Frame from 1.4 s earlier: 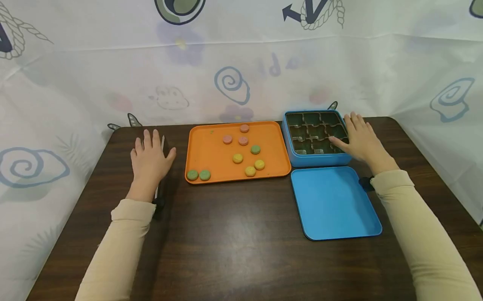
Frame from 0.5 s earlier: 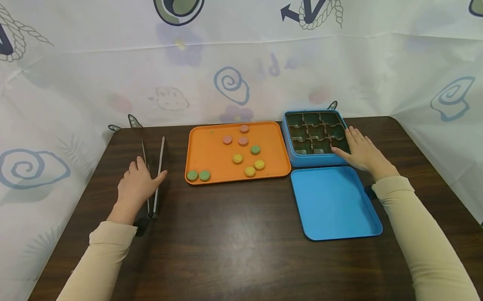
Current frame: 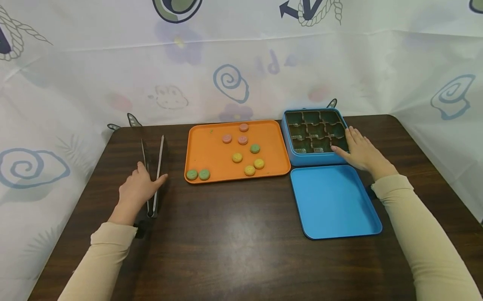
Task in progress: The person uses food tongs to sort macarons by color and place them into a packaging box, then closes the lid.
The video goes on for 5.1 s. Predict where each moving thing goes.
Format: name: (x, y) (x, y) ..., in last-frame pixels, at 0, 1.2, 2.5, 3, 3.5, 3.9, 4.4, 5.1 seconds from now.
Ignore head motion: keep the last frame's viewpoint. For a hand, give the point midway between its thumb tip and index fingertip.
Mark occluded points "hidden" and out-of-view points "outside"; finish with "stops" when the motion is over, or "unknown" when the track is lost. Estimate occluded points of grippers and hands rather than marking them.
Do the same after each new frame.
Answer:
metal food tongs: (153, 174) (152, 168) (198, 144) (204, 147) (204, 148) (204, 148) (202, 144) (205, 142)
left hand: (147, 169) (145, 169) (194, 147) (202, 148) (202, 147) (201, 147) (200, 144) (203, 143)

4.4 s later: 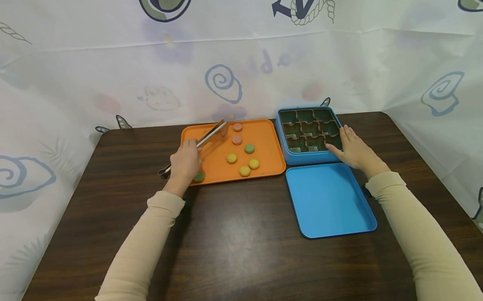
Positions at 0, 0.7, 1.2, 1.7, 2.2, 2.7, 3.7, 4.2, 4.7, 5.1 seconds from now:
metal food tongs: (195, 146) (199, 145) (206, 145) (206, 144) (210, 139) (228, 131) (265, 123) (266, 123) (262, 123) (240, 124)
pink macaron: (224, 136) (224, 136) (224, 136) (233, 135) hidden hidden (286, 108) (285, 110) (288, 125) (288, 125)
left hand: (193, 146) (197, 145) (203, 146) (205, 145) (208, 141) (227, 131) (260, 126) (261, 125) (257, 123) (237, 125)

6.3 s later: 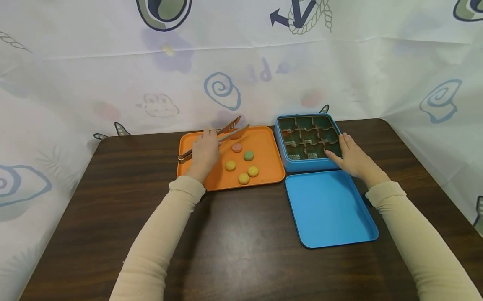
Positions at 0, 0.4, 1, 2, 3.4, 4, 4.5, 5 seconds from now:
metal food tongs: (214, 139) (213, 141) (215, 143) (220, 138) (266, 142) (266, 143) (263, 144) (231, 147)
pink macaron: (236, 135) hidden hidden hidden (296, 125) (293, 136) (291, 144) (291, 144)
left hand: (212, 138) (212, 140) (213, 144) (216, 140) (262, 143) (263, 146) (258, 146) (229, 148)

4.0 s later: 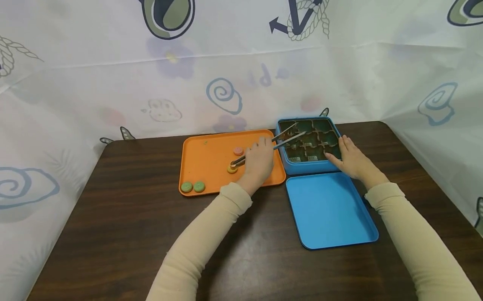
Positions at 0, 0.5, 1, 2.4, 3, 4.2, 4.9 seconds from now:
metal food tongs: (267, 145) (264, 146) (233, 150) (210, 158) (210, 158) (225, 150) (264, 154)
left hand: (264, 149) (259, 148) (231, 150) (210, 156) (210, 157) (222, 150) (258, 156)

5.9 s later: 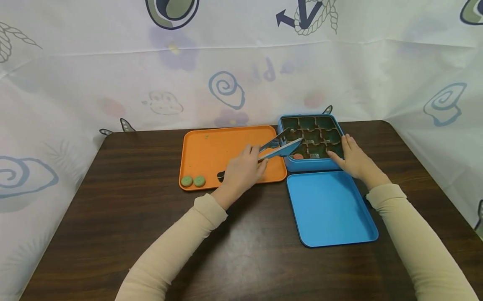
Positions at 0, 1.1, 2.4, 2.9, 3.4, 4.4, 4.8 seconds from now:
metal food tongs: (260, 154) (224, 156) (225, 159) (234, 148) (260, 131) (289, 125) (286, 125)
green macaron: (252, 155) (252, 155) (250, 150) (259, 135) hidden hidden hidden
left hand: (257, 154) (224, 157) (226, 159) (235, 148) (260, 132) (286, 127) (283, 127)

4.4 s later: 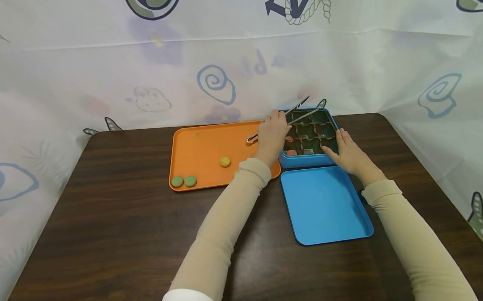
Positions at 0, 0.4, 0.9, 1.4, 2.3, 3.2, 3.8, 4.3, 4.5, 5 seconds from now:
metal food tongs: (282, 120) (279, 121) (261, 124) (206, 153) (187, 169) (195, 166) (198, 162) (211, 149) (221, 141) (249, 129)
yellow macaron: (225, 161) (225, 161) (225, 161) (225, 161) (225, 161) (228, 156) (231, 153) (242, 136) hidden hidden
left hand: (279, 123) (276, 123) (259, 125) (211, 153) (190, 169) (197, 165) (200, 161) (212, 148) (221, 141) (249, 128)

